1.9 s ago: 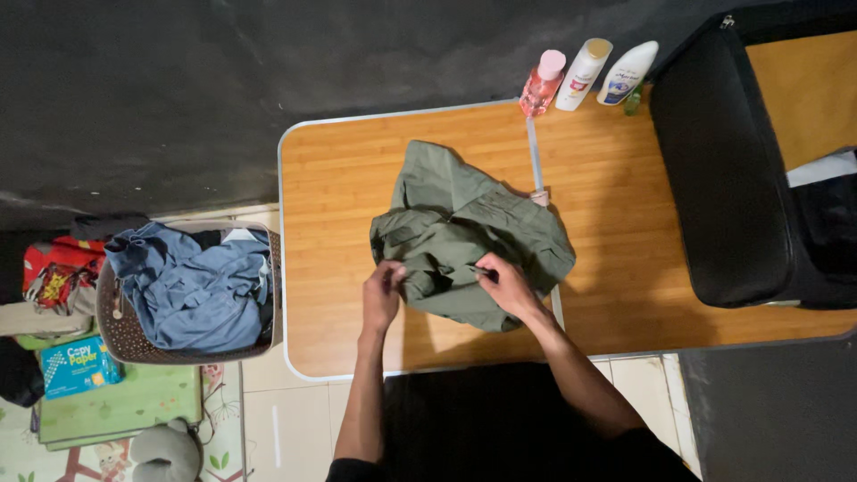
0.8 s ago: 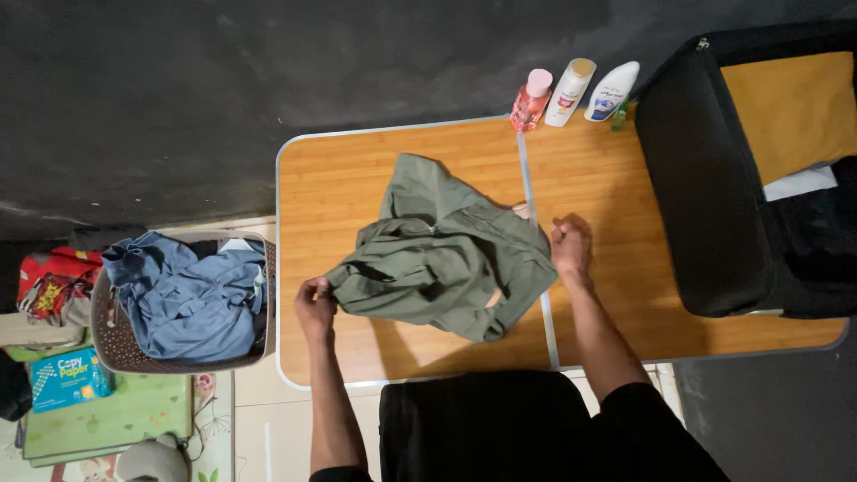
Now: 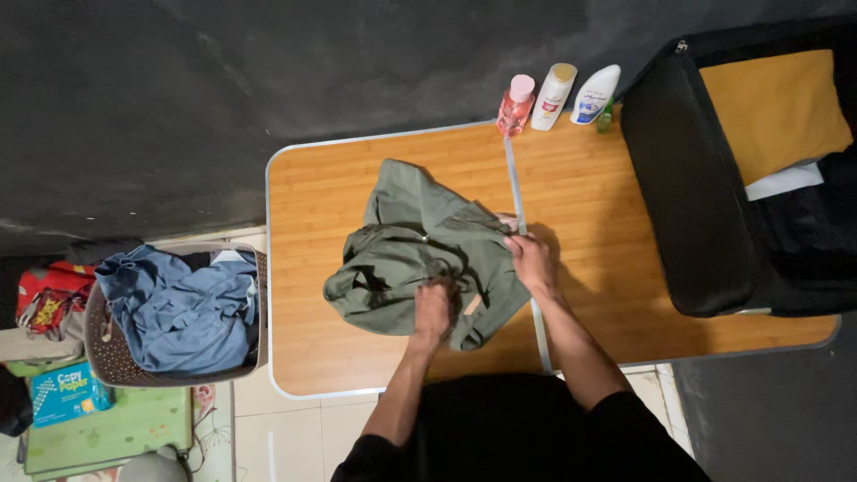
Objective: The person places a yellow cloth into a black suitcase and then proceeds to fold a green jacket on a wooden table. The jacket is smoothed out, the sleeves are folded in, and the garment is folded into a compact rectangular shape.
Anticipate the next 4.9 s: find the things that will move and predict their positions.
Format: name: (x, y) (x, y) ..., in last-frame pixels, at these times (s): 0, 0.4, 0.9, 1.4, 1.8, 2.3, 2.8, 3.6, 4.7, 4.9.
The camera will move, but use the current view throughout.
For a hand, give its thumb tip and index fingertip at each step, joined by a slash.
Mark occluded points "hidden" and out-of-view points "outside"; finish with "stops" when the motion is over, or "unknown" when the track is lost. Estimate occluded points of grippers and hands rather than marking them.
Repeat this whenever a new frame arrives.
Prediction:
olive green garment: (428, 257) (441, 259) (444, 257) (446, 253) (446, 254) (446, 254) (447, 254) (442, 266) (430, 269) (429, 267)
left hand: (450, 293)/(451, 274) (396, 279)/(398, 274) (377, 287)/(374, 270) (437, 278)/(448, 264) (447, 279)/(454, 260) (451, 295)/(453, 281) (453, 268)/(461, 252) (450, 248)/(454, 237) (447, 254)/(441, 248) (440, 267)/(441, 256)
right hand: (507, 239)/(510, 239) (540, 229)/(542, 235) (541, 239)/(546, 233) (481, 282)/(471, 264) (485, 265)/(497, 225) (473, 251)/(489, 234) (483, 253)/(488, 253) (492, 264)/(491, 264) (465, 281)/(469, 276) (467, 278)/(465, 268)

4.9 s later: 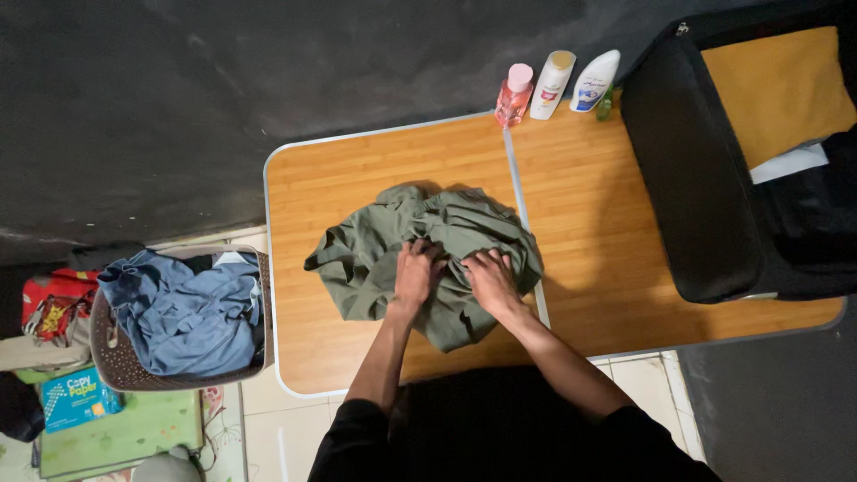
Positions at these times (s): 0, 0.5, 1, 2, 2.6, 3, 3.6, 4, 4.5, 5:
left hand: (440, 264)/(440, 253) (447, 256)/(442, 248) (412, 242)/(409, 242) (454, 270)/(452, 250) (418, 260)/(416, 254) (444, 279)/(448, 261) (427, 247)/(425, 251) (379, 238)/(383, 240) (390, 243)/(393, 245) (378, 244)/(383, 245)
right hand: (467, 274)/(464, 265) (490, 263)/(488, 260) (518, 281)/(515, 278) (493, 234)/(494, 242) (527, 220)/(528, 223) (509, 240)/(501, 235) (486, 272)/(494, 228) (520, 236)/(523, 228) (494, 261)/(489, 231) (499, 248)/(502, 246)

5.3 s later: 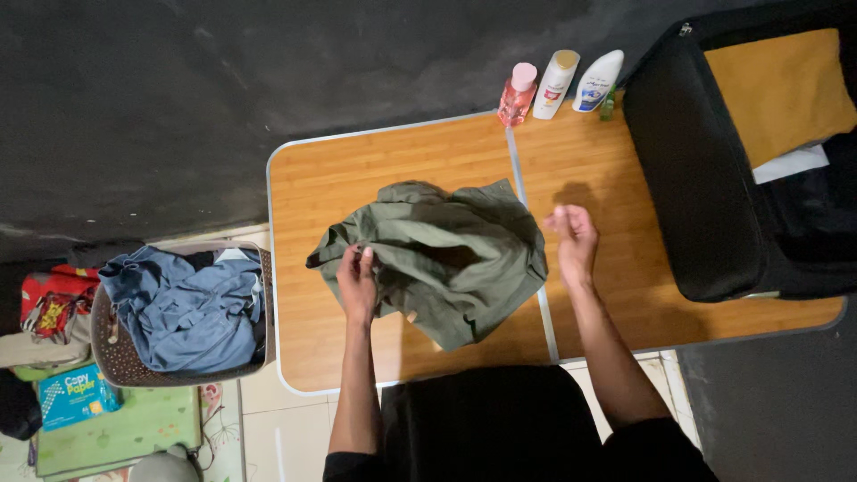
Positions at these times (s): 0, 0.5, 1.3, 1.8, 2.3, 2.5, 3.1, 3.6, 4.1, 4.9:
olive green garment: (431, 258) (427, 259) (441, 258) (439, 264) (439, 238) (440, 231) (440, 224) (443, 237) (419, 235) (420, 241)
left hand: (370, 248)/(371, 252) (376, 249)/(377, 252) (397, 271)/(396, 271) (410, 325)/(411, 335) (421, 254)/(418, 267) (421, 234)/(423, 239) (472, 255)/(461, 233) (463, 296)/(453, 268) (465, 302)/(461, 277) (455, 281)/(437, 267)
right hand: (560, 210)/(558, 210) (475, 249)/(494, 238) (561, 202)/(555, 194) (501, 282)/(525, 263) (483, 297)/(490, 256) (486, 290)/(479, 259) (479, 254)/(476, 236) (526, 223)/(550, 216) (395, 269)/(370, 261) (485, 221)/(519, 212)

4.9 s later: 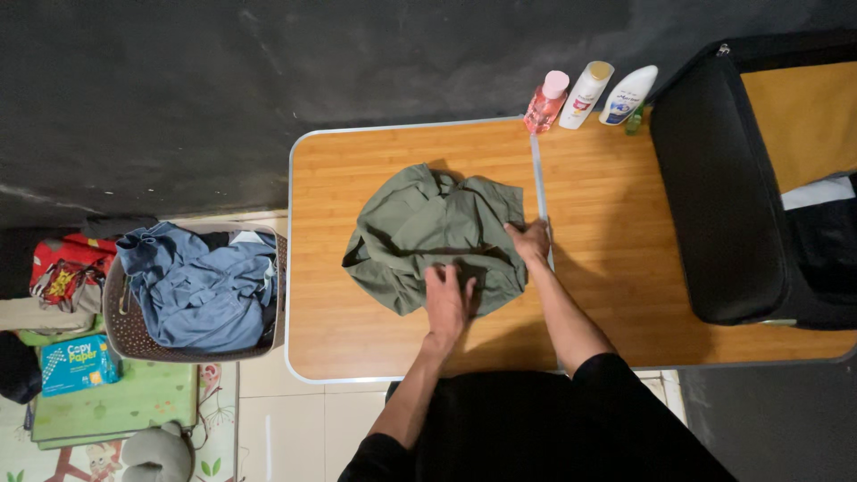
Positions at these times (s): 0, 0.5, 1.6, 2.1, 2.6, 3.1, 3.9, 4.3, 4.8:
olive green garment: (438, 238) (451, 228) (451, 218) (437, 233) (436, 243) (431, 242) (484, 223) (489, 225) (500, 230)
left hand: (472, 282)/(456, 267) (434, 254)/(432, 255) (421, 249)/(421, 240) (361, 269)/(359, 262) (403, 306)/(373, 275) (384, 294)/(365, 273) (421, 269)/(406, 240) (435, 278)/(416, 250) (409, 294)/(405, 267)
right hand: (505, 223)/(540, 217) (544, 186)/(556, 185) (467, 258)/(457, 250) (511, 180)/(520, 159) (483, 212)/(478, 192) (482, 219)/(482, 209) (575, 238)/(601, 210) (556, 260)/(596, 233) (633, 257)/(629, 242)

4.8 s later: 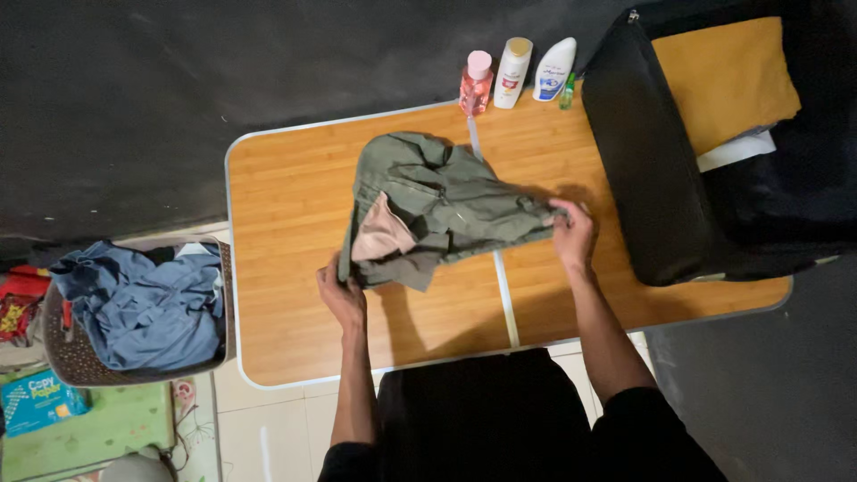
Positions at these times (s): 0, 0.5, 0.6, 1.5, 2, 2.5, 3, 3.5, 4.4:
olive green garment: (431, 208) (437, 224) (440, 227) (435, 224) (431, 221) (433, 221) (428, 215) stops
left hand: (347, 281)/(338, 254) (398, 300)/(390, 297) (401, 289)/(386, 276) (398, 282)/(405, 285) (421, 299)/(406, 284) (394, 264)/(389, 279) (427, 200)/(425, 220) (441, 202)/(437, 212) (457, 236)/(427, 224)
right hand: (559, 217)/(553, 203) (513, 277)/(509, 249) (513, 276)/(499, 249) (497, 278)/(486, 258) (450, 229)/(451, 214) (445, 219)/(446, 215) stops

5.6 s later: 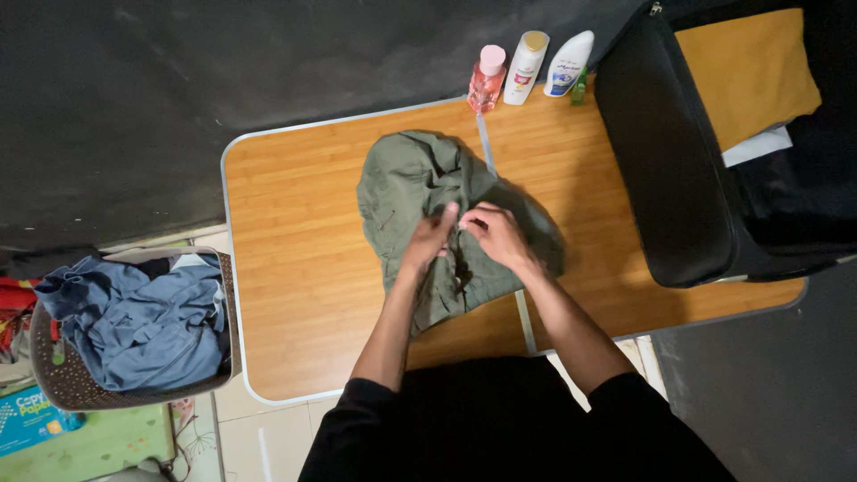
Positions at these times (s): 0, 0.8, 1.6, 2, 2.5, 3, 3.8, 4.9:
left hand: (453, 210)/(453, 235) (458, 212)/(460, 223) (457, 204)/(439, 225) (444, 199)/(432, 212) (475, 253)/(456, 235) (437, 236)/(440, 237) (443, 238)/(441, 235) (444, 245)/(448, 238)
right hand: (466, 224)/(465, 220) (468, 227)/(468, 222) (462, 222)/(464, 221) (457, 231)/(458, 229) (470, 215)/(473, 214) (454, 251)/(469, 236) (460, 243)/(461, 240) (458, 243)/(461, 238)

